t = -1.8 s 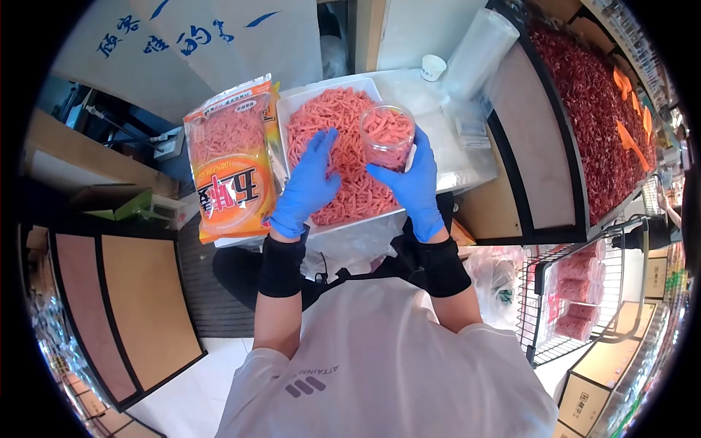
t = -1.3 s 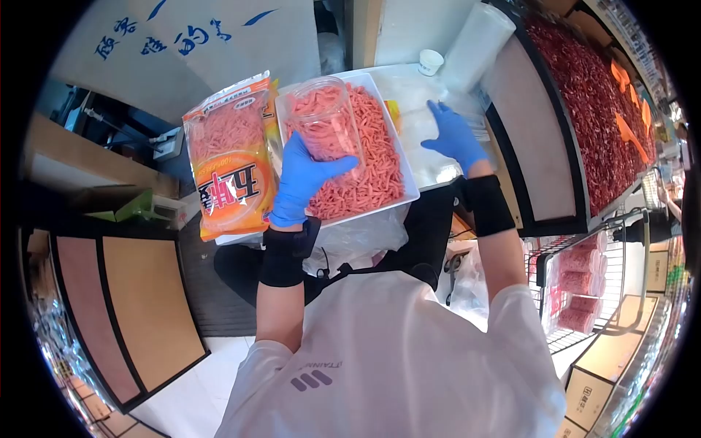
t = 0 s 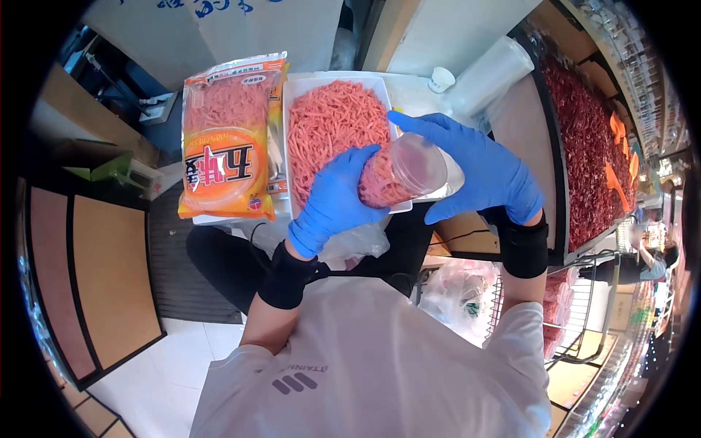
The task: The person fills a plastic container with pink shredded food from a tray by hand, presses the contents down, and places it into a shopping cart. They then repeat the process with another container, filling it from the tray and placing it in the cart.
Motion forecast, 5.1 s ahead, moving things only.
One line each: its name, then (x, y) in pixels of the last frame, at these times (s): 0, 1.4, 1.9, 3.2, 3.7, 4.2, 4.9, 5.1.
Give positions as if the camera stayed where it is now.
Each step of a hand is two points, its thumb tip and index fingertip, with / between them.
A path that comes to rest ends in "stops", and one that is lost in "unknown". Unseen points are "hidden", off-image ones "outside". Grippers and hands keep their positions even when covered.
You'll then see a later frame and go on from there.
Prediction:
clear plastic jar: (394, 174) (397, 177) (404, 201) (490, 262) (532, 306) (540, 338) hidden hidden
translucent round jar lid: (418, 163) (422, 164) (424, 194) hidden (533, 304) (553, 343) hidden hidden
left hand: (387, 203)/(376, 144) (391, 208)/(379, 153) (395, 225)/(394, 166) (482, 283)/(492, 249) (479, 297)/(508, 243) (420, 160)/(431, 177) (323, 148)/(326, 164) (313, 155)/(317, 170)
right hand: (422, 203)/(396, 119) (403, 188)/(426, 134) (401, 211)/(402, 130) (507, 256)/(511, 236) (532, 307)/(557, 290) (557, 329)/(568, 335) (528, 252)/(536, 244) (461, 239)/(473, 231)

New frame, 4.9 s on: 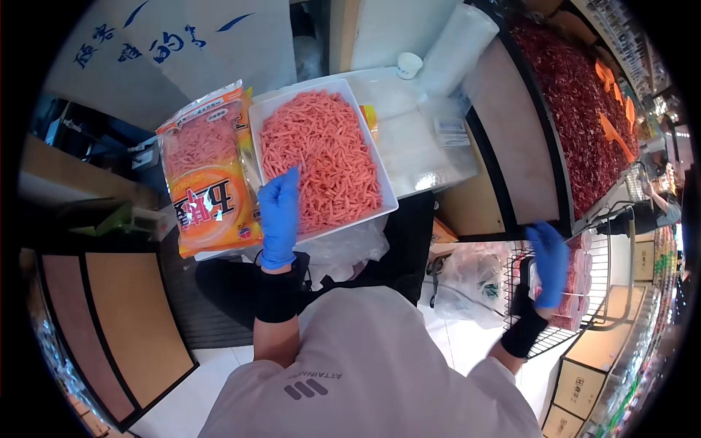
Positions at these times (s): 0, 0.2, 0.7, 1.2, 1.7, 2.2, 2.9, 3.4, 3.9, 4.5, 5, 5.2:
clear plastic jar: hidden hidden hidden hidden hidden hidden (282, 274) (276, 315) (344, 273) (306, 251) (385, 192) (420, 183)
translucent round jar lid: hidden hidden hidden hidden hidden hidden hidden (312, 279) (366, 266) (406, 135) (400, 138) (400, 138)
left hand: (289, 169)/(297, 183) (281, 178)/(289, 192) (276, 255)/(282, 250) (305, 251)/(312, 236) (319, 266)/(319, 255) (309, 255)/(307, 246) (269, 292)/(264, 278) (276, 363)/(246, 302) (353, 297)/(337, 242) (327, 288)/(304, 230) (354, 210)/(328, 141) (361, 176)/(359, 129)
right hand: (529, 230)/(538, 219) (456, 228)/(467, 217) (340, 247)/(338, 244) (314, 283)/(307, 282) (323, 243)/(326, 241) (321, 239)/(324, 230) (296, 255)/(287, 272) (290, 251)/(286, 258) (355, 289)/(345, 232) (396, 140)/(428, 112) (367, 214)/(406, 163) (403, 204)/(446, 162)

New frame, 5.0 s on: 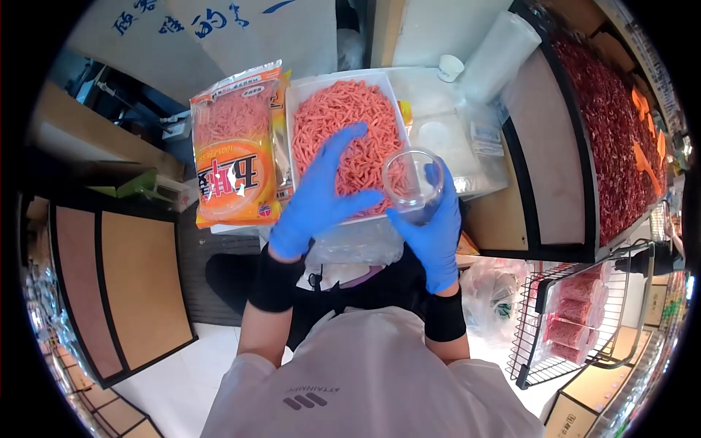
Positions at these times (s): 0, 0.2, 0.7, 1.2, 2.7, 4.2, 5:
clear plastic jar: (414, 186) (451, 183) (422, 184) (392, 164) (362, 152) (388, 173) (385, 164)
handful of pink shredded food: hidden hidden (365, 155) (337, 105) hidden hidden (320, 103)
left hand: (380, 198)/(362, 125) (391, 169)/(395, 121) (367, 160)/(368, 141) (347, 115)/(345, 101) (344, 95)/(348, 85) (340, 194)/(357, 163) (332, 109)/(332, 99)
right hand: (393, 206)/(439, 159) (430, 202)/(480, 165) (408, 207)/(449, 162) (387, 191)/(418, 134) (356, 181)/(380, 117) (375, 204)/(407, 139) (374, 196)/(404, 136)

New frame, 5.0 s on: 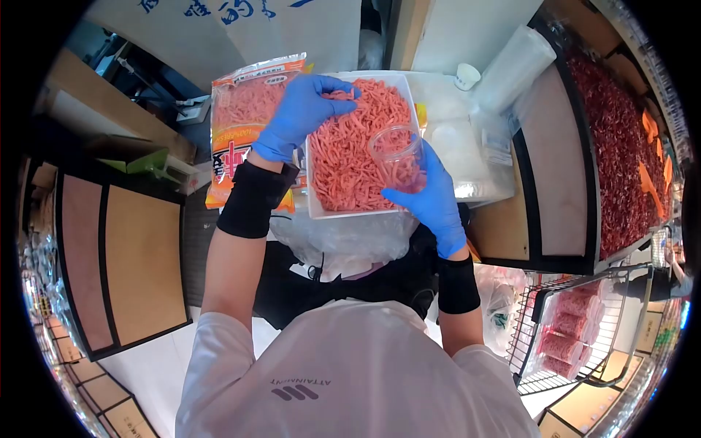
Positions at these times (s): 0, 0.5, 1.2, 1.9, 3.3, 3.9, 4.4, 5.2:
clear plastic jar: (399, 160) (383, 162) (383, 165) (395, 167) (372, 161) (393, 153) (389, 159) (423, 161)
handful of pink shredded food: (343, 95) (384, 127) (377, 127) (358, 182) (370, 125) hidden hidden (373, 151)
left hand: (354, 102)/(354, 92) (382, 135)/(393, 119) (374, 138)/(389, 127) (352, 189)/(365, 170) (364, 133)/(378, 120) (343, 119)/(348, 108) (366, 163)/(371, 115) (367, 155)/(377, 142)
right hand: (386, 189)/(419, 135) (369, 187)/(401, 131) (373, 195)/(401, 134) (381, 196)/(414, 143) (359, 189)/(388, 131) (368, 180)/(404, 125) (364, 185)/(402, 134) (396, 183)/(436, 141)

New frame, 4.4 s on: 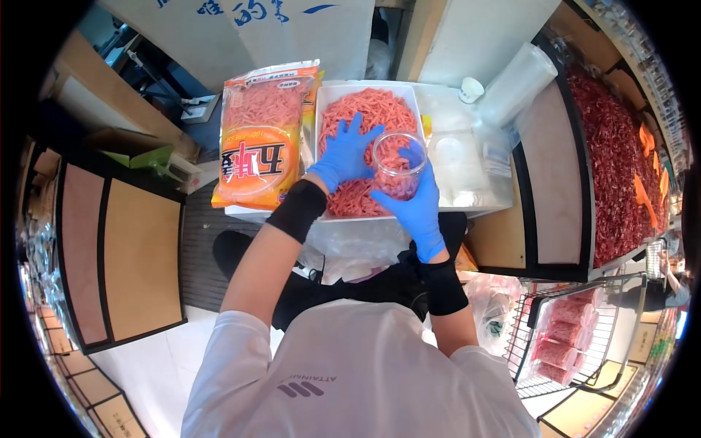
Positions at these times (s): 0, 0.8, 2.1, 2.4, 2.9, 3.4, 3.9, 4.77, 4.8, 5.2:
clear plastic jar: (399, 166) (430, 170) (388, 163) (386, 161) (388, 156) (400, 166) (413, 177) (387, 168) stops
handful of pink shredded food: hidden (379, 158) (390, 125) (388, 131) (371, 109) (366, 113) (364, 115) (394, 127) stops
left hand: (374, 170)/(380, 124) (374, 163)/(384, 150) (388, 136)/(407, 110) (381, 137)/(399, 119) (379, 118)/(385, 102) (362, 131)/(369, 90) (360, 120)/(366, 108) (394, 139)/(405, 118) (393, 140)/(404, 118) (387, 148)/(410, 124)
right hand: (373, 190)/(411, 144) (404, 190)/(442, 152) (370, 182)/(403, 136) stops

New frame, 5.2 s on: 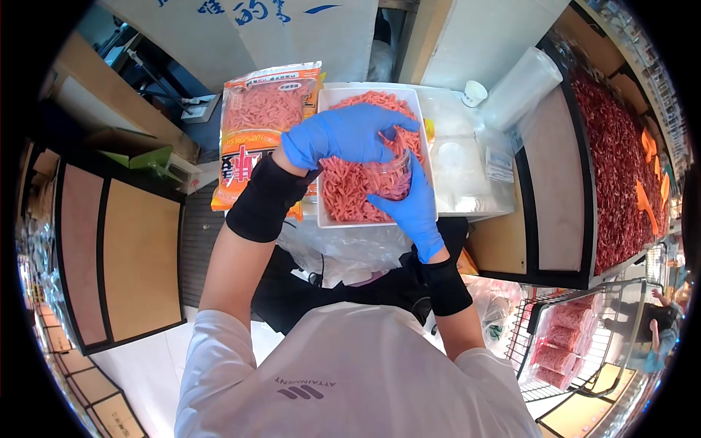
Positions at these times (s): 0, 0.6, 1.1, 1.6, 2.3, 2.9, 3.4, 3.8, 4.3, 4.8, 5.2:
clear plastic jar: (389, 173) (386, 172) (396, 172) (398, 170) (391, 172) (424, 159) (430, 169) (436, 161) (433, 159) (425, 160) (399, 157)
handful of pink shredded food: (396, 139) (390, 118) hidden hidden hidden hidden hidden hidden (378, 138) (368, 111) (367, 97)
left hand: (390, 156)/(414, 131) (396, 124)/(408, 107) (393, 152)/(405, 142) (378, 156)/(391, 145) (377, 166)/(389, 149) (356, 152)/(358, 143) (389, 173)/(376, 121) (382, 155)/(391, 118) (373, 133)/(382, 125) (368, 115)/(371, 107) (370, 101)/(376, 91)
right hand: (369, 194)/(406, 145) (372, 196)/(407, 145) (374, 195)/(413, 146) (375, 194)/(415, 145) (360, 186)/(403, 144) (386, 175)/(430, 139) (403, 182)/(449, 150) (408, 173)/(450, 141) (402, 173)/(446, 141) (398, 176)/(440, 143) (376, 176)/(417, 136)

